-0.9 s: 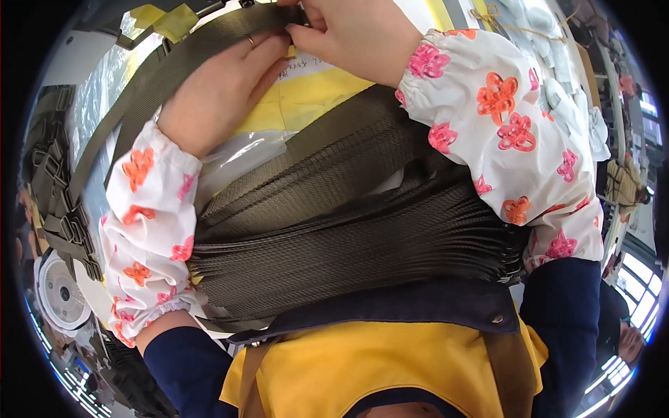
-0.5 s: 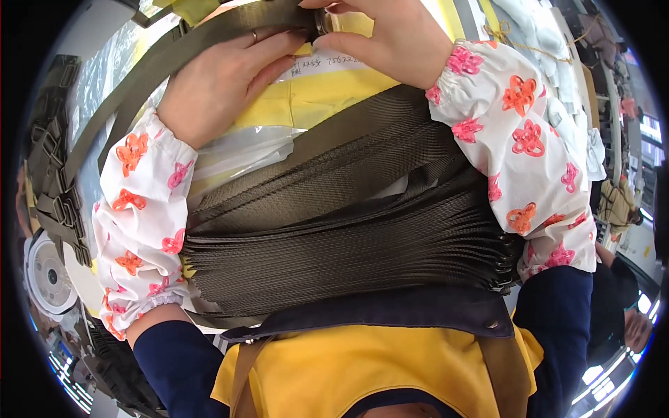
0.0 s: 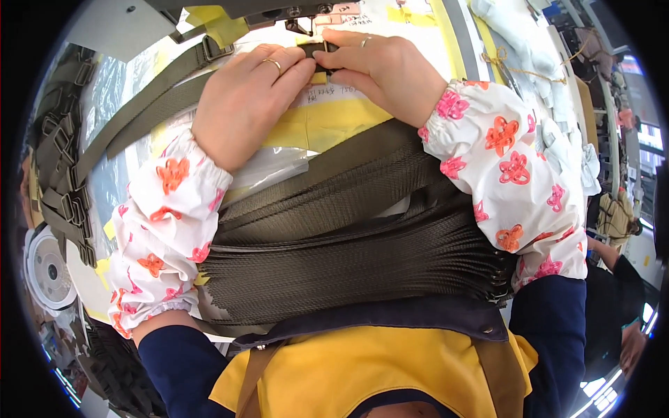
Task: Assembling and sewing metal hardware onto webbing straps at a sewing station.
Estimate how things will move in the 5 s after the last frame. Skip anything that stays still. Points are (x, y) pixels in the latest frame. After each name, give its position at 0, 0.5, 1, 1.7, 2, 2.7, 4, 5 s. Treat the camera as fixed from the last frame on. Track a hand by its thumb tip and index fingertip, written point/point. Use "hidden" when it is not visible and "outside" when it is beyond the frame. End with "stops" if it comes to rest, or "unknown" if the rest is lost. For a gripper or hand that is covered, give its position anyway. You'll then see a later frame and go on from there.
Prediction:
olive webbing strap with metal buckle: (311, 52) (314, 49) (286, 63) (300, 48) (295, 37) (288, 39) (289, 37) (268, 81)
left hand: (297, 89)/(313, 63) (284, 83)/(312, 65) (258, 86)/(276, 69) (263, 79)/(291, 60) (260, 66)/(288, 48) (276, 90)/(304, 60) (263, 68)/(284, 52) (237, 75)/(249, 52)
right hand: (339, 75)/(325, 56) (359, 75)/(338, 59) (317, 85)/(318, 84) (354, 71)/(339, 57) (356, 61)/(342, 47) (352, 70)/(336, 46) (347, 65)/(332, 51) (340, 65)/(336, 52)

